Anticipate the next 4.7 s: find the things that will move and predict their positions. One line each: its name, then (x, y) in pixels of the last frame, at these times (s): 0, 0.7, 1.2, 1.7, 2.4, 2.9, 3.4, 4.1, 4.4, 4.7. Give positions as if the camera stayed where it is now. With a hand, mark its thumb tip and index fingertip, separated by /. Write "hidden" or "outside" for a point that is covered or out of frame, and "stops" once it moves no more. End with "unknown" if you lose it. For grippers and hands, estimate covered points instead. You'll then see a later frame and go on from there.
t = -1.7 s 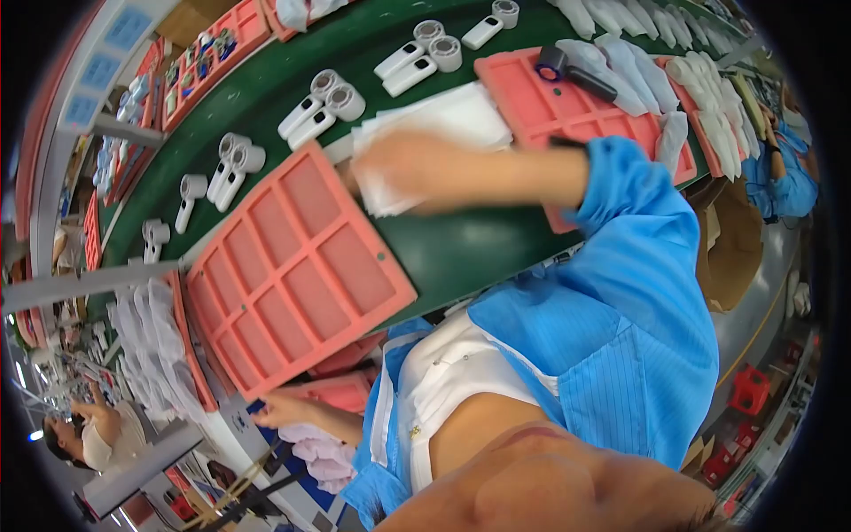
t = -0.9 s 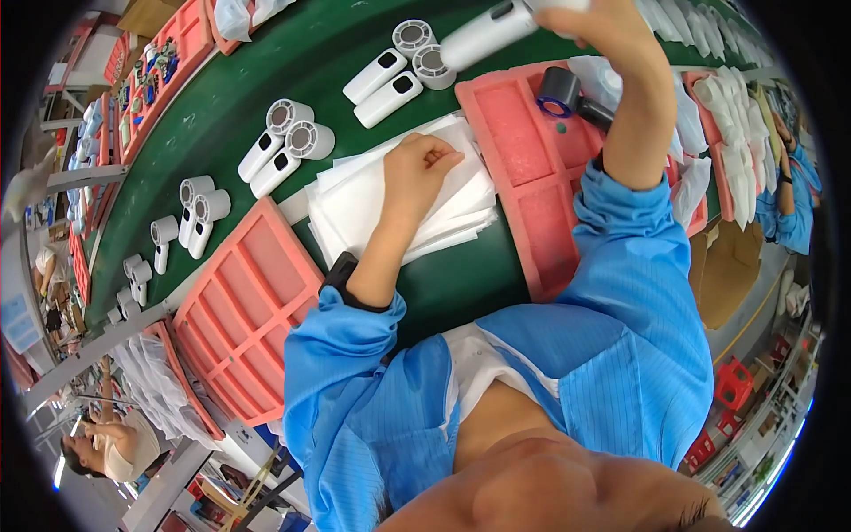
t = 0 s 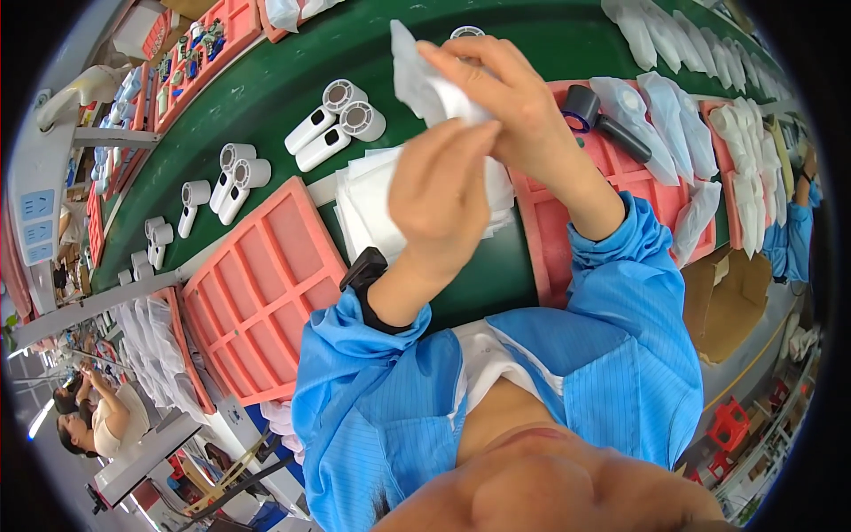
white handheld fan: (449, 93) (435, 89) (439, 61) (540, 8) (566, 20) stops
white handheld fan: (439, 91) (439, 91) (439, 91) (439, 91) (521, 86) (431, 103) (381, 154) (346, 151) outside (422, 21)
white handheld fan: (467, 33) (467, 33) (467, 33) (467, 33) (467, 33) (467, 33) (467, 33) (467, 33) (467, 33) (508, 43)
thin white sleeve bag: (425, 80) (423, 85) (433, 59) (540, 8) (566, 20) stops
thin white sleeve bag: hidden hidden hidden hidden (431, 158) (390, 107) (374, 143) (327, 162) outside (422, 21)
left hand: (463, 144)/(455, 109) (450, 156)/(403, 114) (409, 103)/(378, 98) (496, 169)/(478, 161) (449, 143)/(444, 141) (456, 146)/(447, 123) (448, 166)/(421, 122) (355, 115)/(338, 115) (488, 152)/(473, 143) (486, 168)/(474, 162)
right hand: (454, 118)/(427, 54) (455, 135)/(440, 74) (460, 110)/(467, 70) (551, 43)/(563, 27) (547, 95)/(547, 36) (450, 129)/(425, 63) (454, 163)/(435, 99) (450, 135)/(454, 105) (459, 23)/(473, 8) (535, 37)/(524, 16)

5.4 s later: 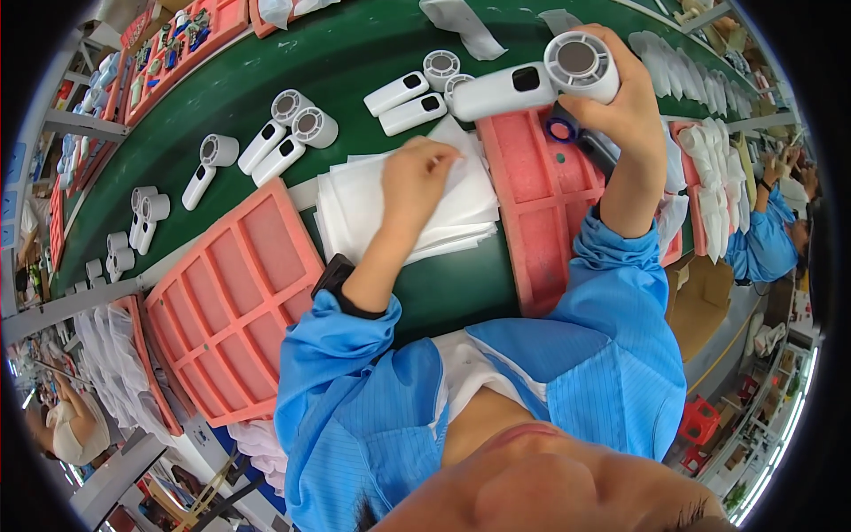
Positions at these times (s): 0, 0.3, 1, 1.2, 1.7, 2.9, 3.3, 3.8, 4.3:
white handheld fan: (532, 82) (545, 98) (550, 119) (545, 121) (436, 120) (387, 124) (393, 75) (502, 31) (502, 31)
white handheld fan: (410, 84) (410, 84) (410, 84) (410, 84) (410, 84) (410, 84) (410, 84) (410, 84) (512, 84)
thin white sleeve bag: (439, 166) (404, 188) (402, 191) (444, 168) (400, 106) (387, 119) (393, 75) (502, 31) (502, 31)
left hand: (459, 162)/(458, 159) (464, 175)/(462, 173) (451, 177)/(448, 170) (437, 163)/(436, 161) (409, 155)/(412, 145) (417, 156)/(377, 138) (355, 125)/(339, 123) (463, 181)/(454, 177) (422, 143)/(421, 144)
right hand: (569, 102)/(563, 42) (572, 110)/(569, 57) (566, 130)/(560, 73) (554, 135)/(546, 76) (426, 154)/(409, 91) (435, 148)/(440, 99) (406, 103)/(421, 80) (491, 76)/(471, 43) (546, 80)/(543, 38)

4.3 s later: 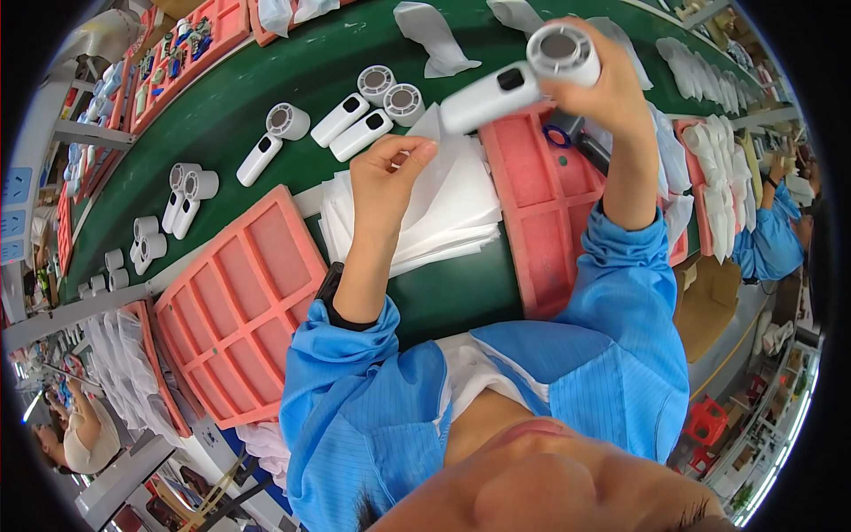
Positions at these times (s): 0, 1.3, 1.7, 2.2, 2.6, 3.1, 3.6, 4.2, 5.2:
white handheld fan: (516, 85) (423, 119) (423, 104) (563, 37) (542, 34) stops
white handheld fan: (448, 104) (448, 104) (448, 104) (448, 104) (561, 89) (489, 105) (424, 147) (435, 122) (450, 85)
thin white sleeve bag: (425, 166) (420, 116) (422, 102) (566, 37) (542, 34) stops
thin white sleeve bag: hidden hidden hidden hidden hidden (436, 150) (395, 152) (419, 126) (450, 85)
left hand: (430, 146)/(429, 147) (419, 165)/(367, 117) (405, 150)/(384, 149) (501, 182)/(489, 168) (474, 177)/(464, 175) (424, 141)/(415, 146) (377, 142)/(371, 130) (455, 165)/(466, 129) (351, 141)/(328, 136)
right hand: (549, 80)/(543, 38) (442, 167)/(426, 123) (435, 155)/(437, 114) (534, 60)/(545, 48) (573, 90)/(568, 65) (521, 103)/(515, 55) (423, 171)/(398, 107) (435, 136)/(429, 80) (446, 139)/(443, 106)

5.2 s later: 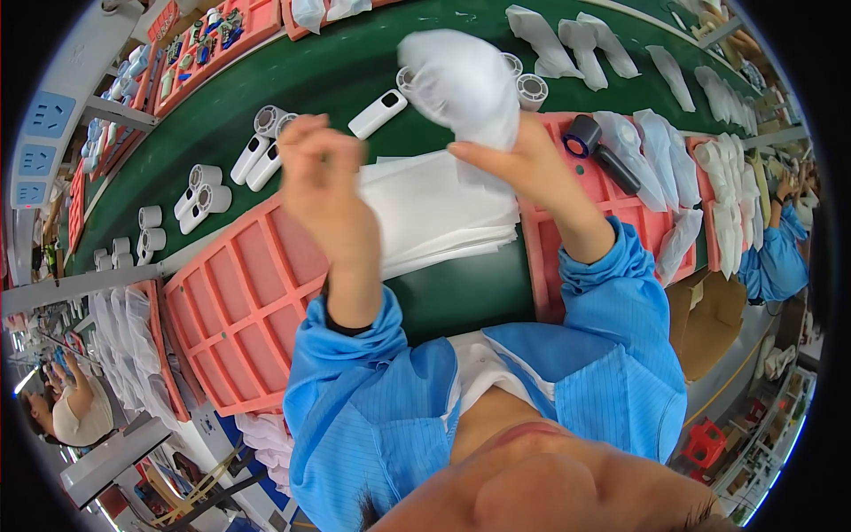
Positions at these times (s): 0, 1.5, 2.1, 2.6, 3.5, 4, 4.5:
white handheld fan: (465, 90) (452, 33) (498, 39) stops
white handheld fan: (509, 66) (509, 66) (549, 57) (439, 147) (428, 136) (406, 110) (406, 57)
thin white sleeve bag: (465, 90) (452, 33) (498, 39) stops
thin white sleeve bag: hidden hidden (462, 179) (403, 127) (429, 128) (406, 110) (405, 57)
left hand: (367, 140)/(345, 134) (494, 175)/(483, 157) (469, 163)/(464, 165) (392, 124)/(389, 121) (453, 171)/(420, 115) (382, 124)/(352, 116) (489, 181)/(479, 167)
right hand: (459, 143)/(458, 111) (455, 51)/(467, 32) (566, 66)/(568, 33) (452, 173)/(421, 113) (444, 155)/(439, 100) (443, 160)/(448, 124) (418, 73)/(433, 54)

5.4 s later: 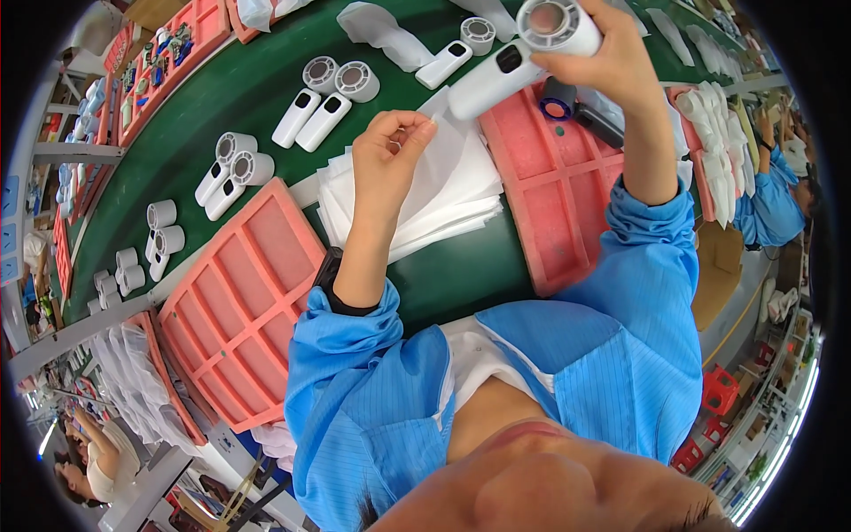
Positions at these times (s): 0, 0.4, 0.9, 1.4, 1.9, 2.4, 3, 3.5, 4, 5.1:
white handheld fan: (519, 61) (409, 123) (433, 83) (404, 93) (395, 83) (368, 97) outside stops
white handheld fan: (456, 53) (456, 53) (456, 53) (456, 53) (456, 53) (456, 53) (507, 46) (515, 62) (399, 128) (382, 99)
thin white sleeve bag: (432, 146) (369, 110) (427, 81) (406, 85) (395, 80) (368, 97) outside stops
thin white sleeve bag: hidden hidden hidden hidden hidden hidden hidden (435, 150) (370, 112) (382, 98)
left hand: (429, 127)/(425, 124) (347, 112)/(340, 104) (444, 132)/(423, 86) (400, 138)/(356, 98) (387, 128)/(364, 120) (293, 109)/(306, 104) (473, 154)/(465, 150) (431, 126)/(427, 129) (385, 130)/(373, 110) (396, 127)/(360, 111)
right hand: (531, 60)/(537, 14) (416, 139)/(383, 83) (418, 112)/(422, 44) (420, 136)/(408, 93) (426, 118)/(429, 85) (414, 96)/(400, 74) (520, 38)/(513, 30) (534, 57)/(527, 16) (409, 152)/(370, 89) (419, 120)/(414, 82)

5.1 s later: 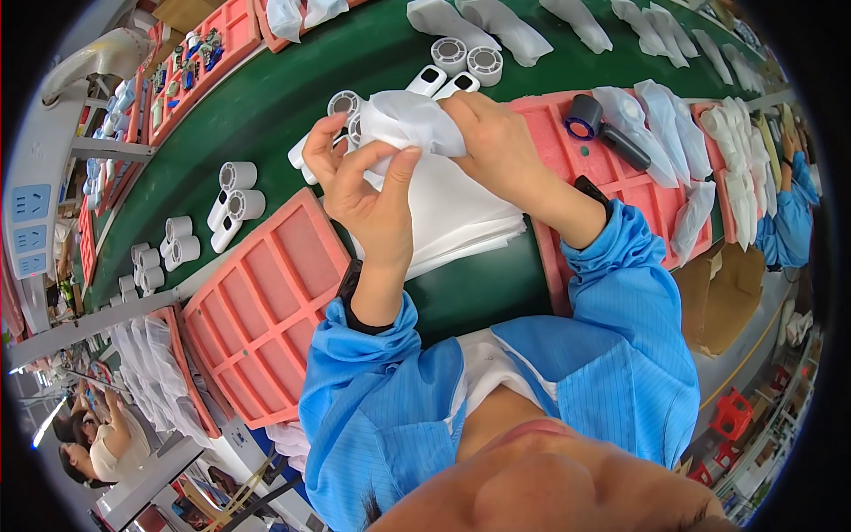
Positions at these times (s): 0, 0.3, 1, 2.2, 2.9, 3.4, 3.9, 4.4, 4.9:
white handheld fan: (410, 125) (451, 59) (406, 131) (383, 128) (423, 46) stops
white handheld fan: (469, 78) (469, 78) (469, 78) (469, 78) (469, 78) (520, 83) (535, 69) (435, 142) (431, 124)
thin white sleeve bag: (410, 122) (456, 59) (406, 131) (383, 129) (423, 46) stops
thin white sleeve bag: hidden hidden hidden hidden hidden hidden (456, 174) (417, 145) (438, 112)
left hand: (424, 149)/(388, 133) (388, 148)/(369, 138) (373, 145)/(362, 138) (327, 124)/(321, 116) (494, 175)/(487, 171) (493, 174)/(487, 172) (474, 162)/(471, 161) (391, 135)/(389, 131) (452, 161)/(436, 119)
right hand: (447, 140)/(442, 102) (460, 128)/(460, 88) (463, 133)/(444, 101) (434, 143)/(422, 107) (478, 74)/(489, 62) (508, 75)/(510, 53) (549, 58)/(546, 28) (469, 149)/(444, 80) (448, 130)/(431, 76)

